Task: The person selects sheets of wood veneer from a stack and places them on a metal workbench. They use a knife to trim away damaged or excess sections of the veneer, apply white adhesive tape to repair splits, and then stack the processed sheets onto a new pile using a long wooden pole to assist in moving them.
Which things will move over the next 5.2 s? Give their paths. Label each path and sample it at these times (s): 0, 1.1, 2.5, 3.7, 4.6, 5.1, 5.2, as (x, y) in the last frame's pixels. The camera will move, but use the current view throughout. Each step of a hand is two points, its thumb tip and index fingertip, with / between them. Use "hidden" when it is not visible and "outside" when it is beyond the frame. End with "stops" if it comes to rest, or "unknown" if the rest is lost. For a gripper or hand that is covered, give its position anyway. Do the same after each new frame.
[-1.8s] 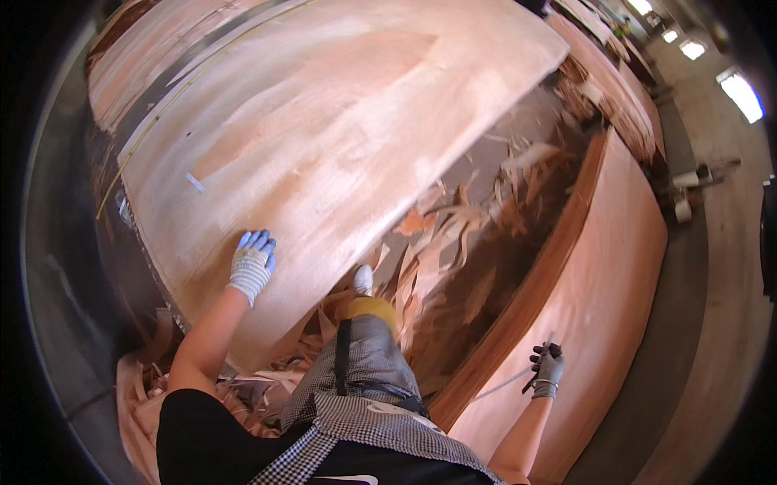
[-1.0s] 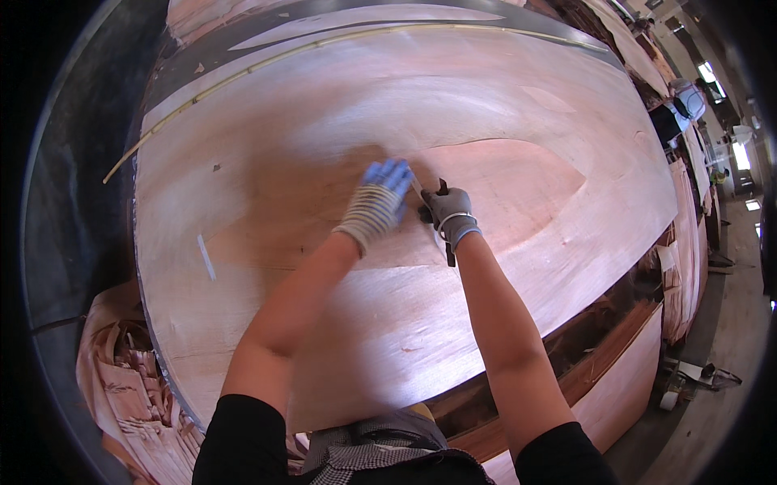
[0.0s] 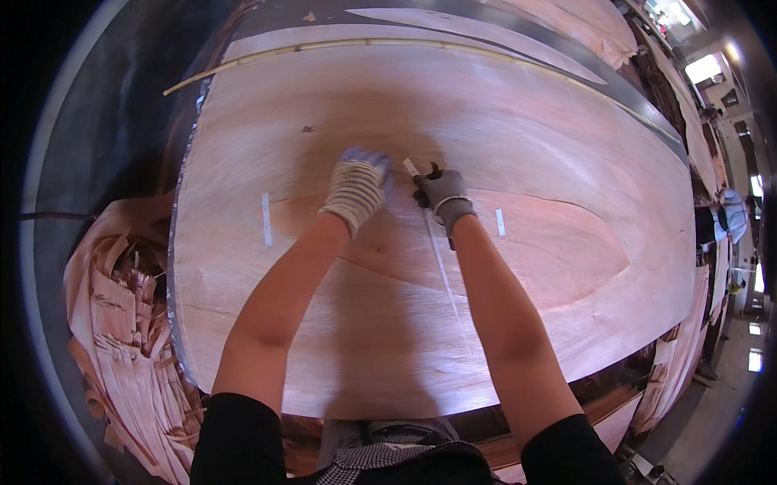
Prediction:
small dark knife: (441, 200) (572, 322) (615, 284) (618, 212) (629, 221) (748, 277) (757, 278)
white perforated tape strip: (439, 261) (561, 311) (612, 271) (609, 187) (623, 200) hidden hidden
white perforated tape strip: hidden (748, 299) (748, 299) (748, 299) (748, 299) (748, 299) (763, 282)
left hand: (389, 184)/(392, 163) (509, 307)/(512, 285) (614, 266)/(615, 255) (584, 182)/(586, 169) (622, 195)/(622, 187) (712, 202)/(712, 190) (746, 220)/(748, 207)
right hand: (419, 174)/(419, 184) (564, 316)/(558, 316) (613, 276)/(610, 286) (611, 181)/(607, 183) (624, 216)/(627, 224) (764, 266)/(764, 253) unknown

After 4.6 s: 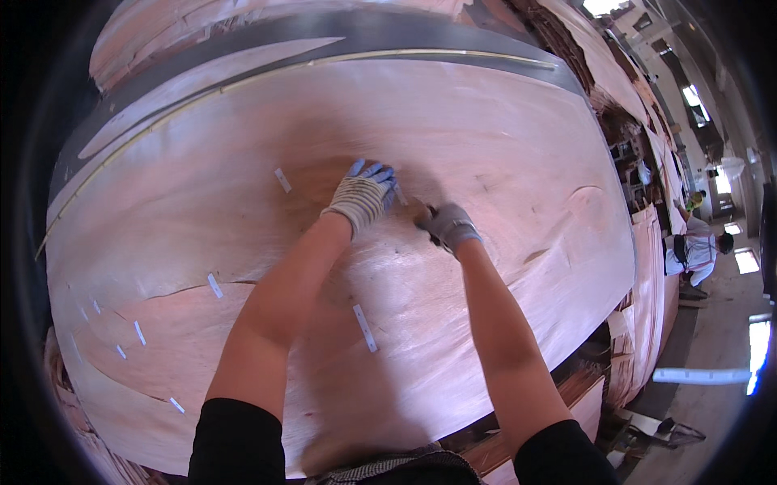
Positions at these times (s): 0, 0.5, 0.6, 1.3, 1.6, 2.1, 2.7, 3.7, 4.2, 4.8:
small dark knife: (435, 224) (736, 313) hidden (751, 329) (739, 370) (752, 257) (624, 279) (569, 225) (624, 247) (613, 226)
white perforated tape strip: (702, 376) (702, 376) hidden hidden (734, 348) (698, 249) (592, 269) (544, 238) (608, 248) (599, 210)
left hand: (389, 195)/(393, 180) (573, 132)/(568, 99) (723, 147)/(713, 99) unknown

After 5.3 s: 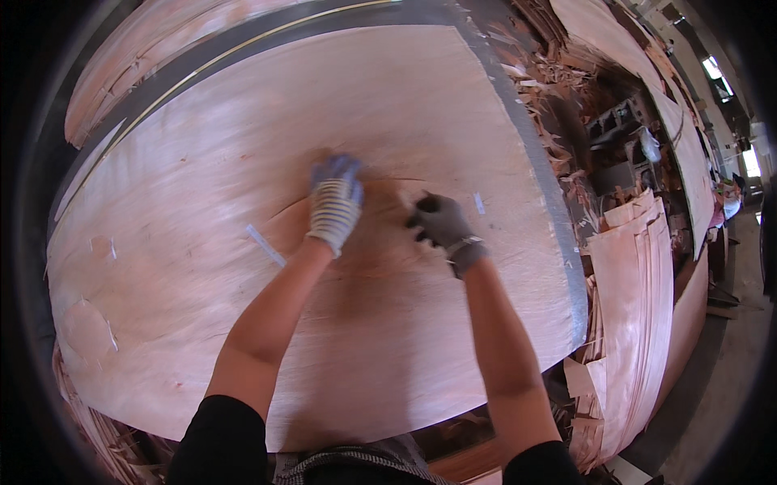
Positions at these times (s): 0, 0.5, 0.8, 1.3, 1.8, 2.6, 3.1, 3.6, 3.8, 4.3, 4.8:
small dark knife: (443, 233) (421, 196) (444, 257) hidden hidden hidden hidden hidden hidden hidden hidden
white perforated tape strip: (410, 202) (408, 185) (418, 251) hidden hidden hidden hidden hidden hidden hidden hidden
left hand: (357, 184)/(357, 166) (370, 208)/(373, 185) (410, 269)/(414, 250) (208, 383)/(199, 363) outside/(228, 482) outside outside (171, 484)/(173, 482) (169, 478)/(172, 478) (85, 398)/(88, 397) (66, 345)/(68, 341)
right hand: (416, 206)/(414, 212) (410, 185)/(415, 190) (423, 254)/(435, 263) (441, 417)/(442, 417) (269, 425)/(265, 421) (179, 465)/(178, 462) (132, 434)/(132, 432) (82, 386)/(84, 387) (84, 373)/(86, 372) (87, 381)/(89, 381) (87, 392)/(89, 393)

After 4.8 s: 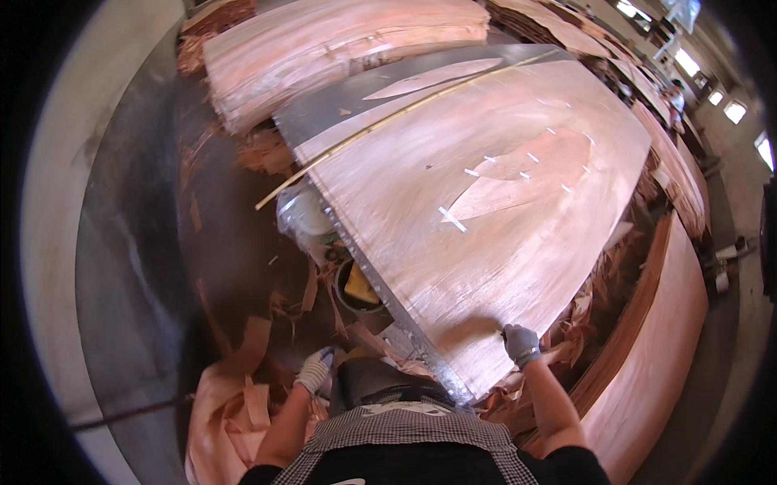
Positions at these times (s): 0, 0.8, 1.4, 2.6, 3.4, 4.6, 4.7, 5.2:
large patched wood veneer sheet: (504, 182) (504, 182) (504, 182) (514, 185) (597, 278) (631, 396) (631, 392) (626, 397)
long bamboo pole: (407, 109) (479, 185) (311, 205) (390, 284) (545, 464) hidden hidden (667, 472)
left hand: (330, 355)/(330, 347) (377, 363)/(372, 353) (337, 170)/(345, 156) (332, 161)/(336, 170) (504, 339)/(499, 339) (547, 439)/(543, 442) (545, 439)/(540, 441) (554, 459)/(549, 453)
right hand: (508, 333)/(509, 332) (406, 341)/(416, 330) (332, 384)/(344, 381) (347, 309)/(339, 314) (543, 470)/(536, 471) outside outside outside

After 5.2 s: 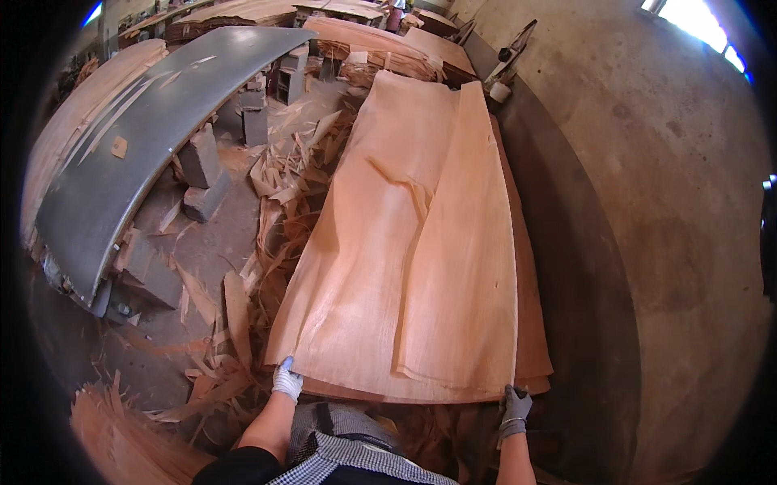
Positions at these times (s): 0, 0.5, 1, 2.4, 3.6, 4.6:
large patched wood veneer sheet: (407, 242) (421, 250) (420, 255) (414, 256) (398, 305) (438, 259)
long bamboo pole: (512, 267) (505, 264) (502, 282) hidden hidden (455, 394)
left hand: (289, 357)/(287, 354) (313, 359)/(307, 357) (285, 365)/(292, 359) (288, 352)/(293, 351) (292, 359)/(291, 363) (382, 383)/(381, 372)
right hand: (509, 385)/(511, 389) (504, 380)/(506, 383) (501, 390)/(503, 392) (503, 369)/(504, 373) (493, 384)/(496, 380) (451, 420)/(453, 419)

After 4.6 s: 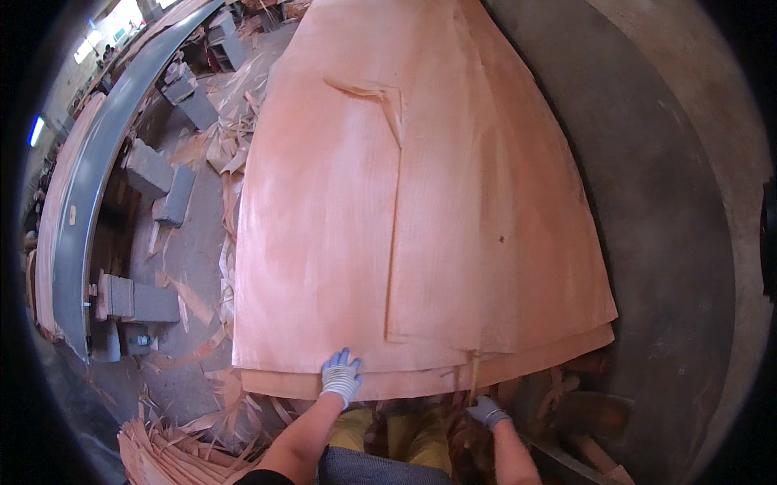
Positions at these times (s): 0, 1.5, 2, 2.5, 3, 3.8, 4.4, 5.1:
large patched wood veneer sheet: (401, 182) (404, 140) stops
long bamboo pole: (475, 370) (524, 213) (524, 189) (545, 144) (517, 217) (484, 314) (405, 307) (603, 394)
narrow torn veneer scrap: (379, 95) (413, 127) (209, 248) hidden hidden hidden hidden hidden
left hand: (358, 377)/(357, 360) (459, 173)/(453, 169) (181, 334)/(177, 334) (246, 445)/(223, 438) (335, 410)/(331, 404) (344, 410)/(344, 403) (477, 374)/(477, 369) (556, 443)/(552, 422)
right hand: (467, 410)/(474, 404) (529, 340)/(539, 335) (526, 338)/(533, 334) (563, 376)/(568, 377) outside/(553, 484) (525, 474)/(534, 470) (527, 460)/(529, 451) (602, 462)/(602, 447)

